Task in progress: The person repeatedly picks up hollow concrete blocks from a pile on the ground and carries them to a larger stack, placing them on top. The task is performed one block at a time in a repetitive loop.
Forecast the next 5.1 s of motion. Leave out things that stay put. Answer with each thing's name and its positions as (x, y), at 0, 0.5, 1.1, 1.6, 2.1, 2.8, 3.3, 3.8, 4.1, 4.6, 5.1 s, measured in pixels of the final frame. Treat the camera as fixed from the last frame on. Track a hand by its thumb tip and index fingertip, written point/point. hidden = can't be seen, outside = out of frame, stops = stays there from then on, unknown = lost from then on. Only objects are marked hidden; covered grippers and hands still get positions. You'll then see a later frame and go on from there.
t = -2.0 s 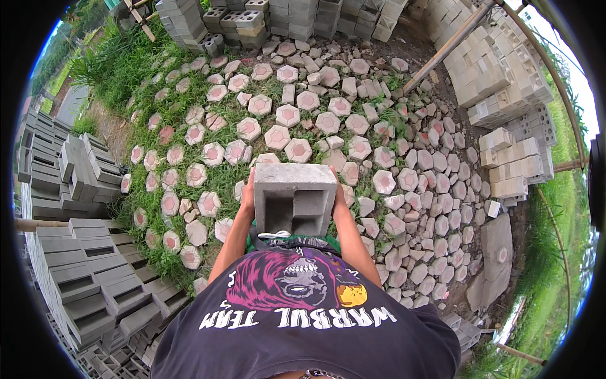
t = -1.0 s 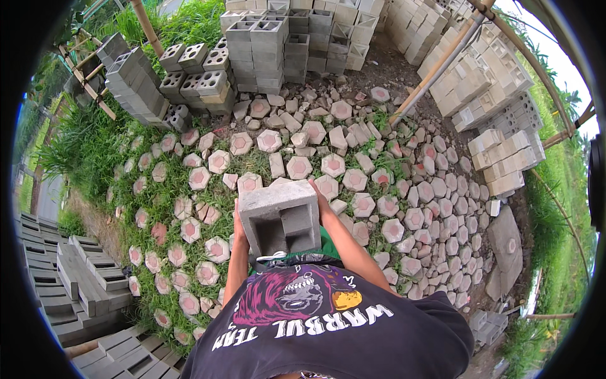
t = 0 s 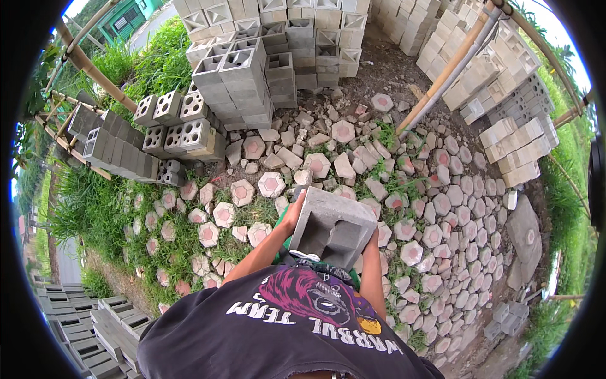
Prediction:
square grey hollow concrete block: (332, 228) (354, 150) (318, 96) (305, 83) (294, 67) (282, 62) (288, 72) (280, 62) (284, 66) (284, 64) (281, 61)
left hand: (301, 191)/(314, 202) (331, 118)/(335, 136) (282, 95)/(297, 103) (284, 106)/(292, 105) (285, 90)/(290, 89) (277, 85)/(279, 83) (277, 88)/(280, 86) (271, 85)/(274, 84) (269, 84)/(273, 82) (269, 83)/(273, 82) (266, 79)/(270, 76)
right hand: (375, 212)/(358, 209) (393, 148)/(379, 144) (340, 78)/(328, 86) (300, 73)/(304, 87) (293, 55)/(296, 61) (272, 54)/(270, 56) (292, 47)/(293, 43) (299, 46)/(297, 57) unknown

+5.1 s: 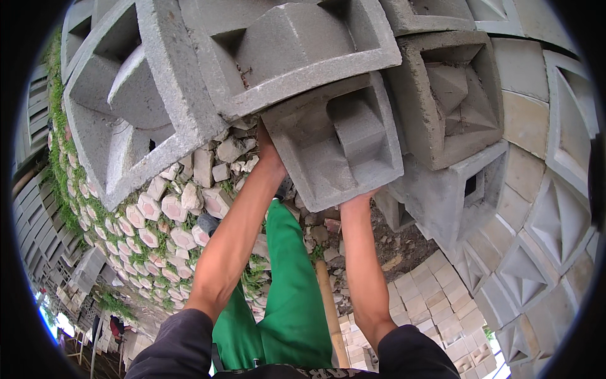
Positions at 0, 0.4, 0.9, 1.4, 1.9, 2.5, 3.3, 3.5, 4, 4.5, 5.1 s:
square grey hollow concrete block: (335, 142) (334, 144) (336, 144) (317, 149) (317, 149) hidden hidden hidden hidden hidden hidden
left hand: (265, 111)/(291, 105) (264, 120)/(292, 110) (278, 127)/(289, 120) (186, 250)/(197, 261) (149, 313)/(153, 314) (105, 313)/(104, 312) (107, 325)/(109, 324) (111, 333)/(113, 333) stops
right hand: (385, 161)/(367, 141) (391, 171)/(372, 145) (369, 185)/(346, 162) (199, 243)/(201, 250) (141, 302)/(148, 305) (94, 305)/(93, 302) (103, 318)/(101, 315) (106, 327)/(103, 323) (107, 328)/(107, 325) (106, 330)/(104, 327) (112, 332)/(110, 330)

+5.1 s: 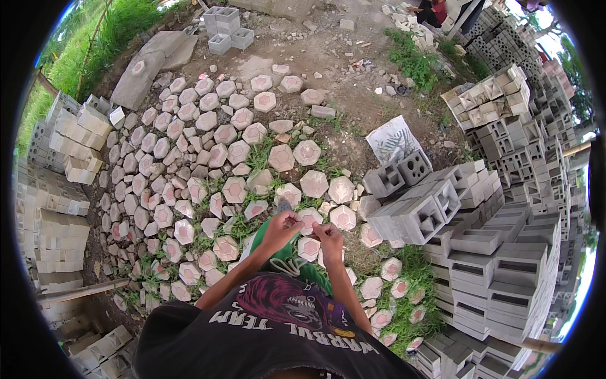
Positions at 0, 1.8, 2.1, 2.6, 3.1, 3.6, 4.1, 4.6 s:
left hand: (302, 225)/(297, 222) (290, 33)/(290, 35) (276, 11)/(277, 13) (274, 3)/(273, 6) outside outside outside outside
right hand: (316, 223)/(319, 231) (306, 35)/(306, 41) (291, 17)/(291, 22) (275, 13)/(278, 16) outside/(279, 1) outside outside outside

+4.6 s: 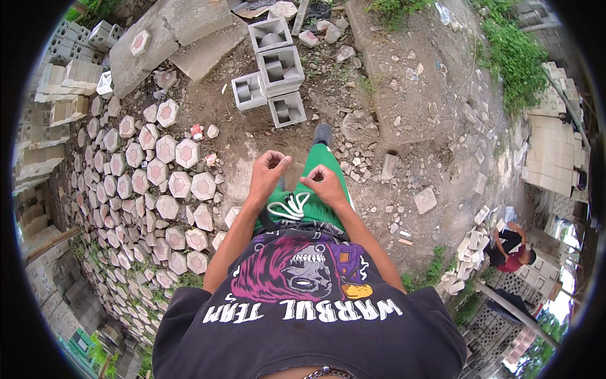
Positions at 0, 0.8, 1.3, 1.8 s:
left hand: (289, 159)/(285, 161) (307, 127)/(302, 128) (285, 125)/(274, 125) (283, 126)/(277, 124)
right hand: (303, 178)/(312, 179) (330, 112)/(335, 117) (307, 110)/(314, 108) (301, 111)/(303, 106)

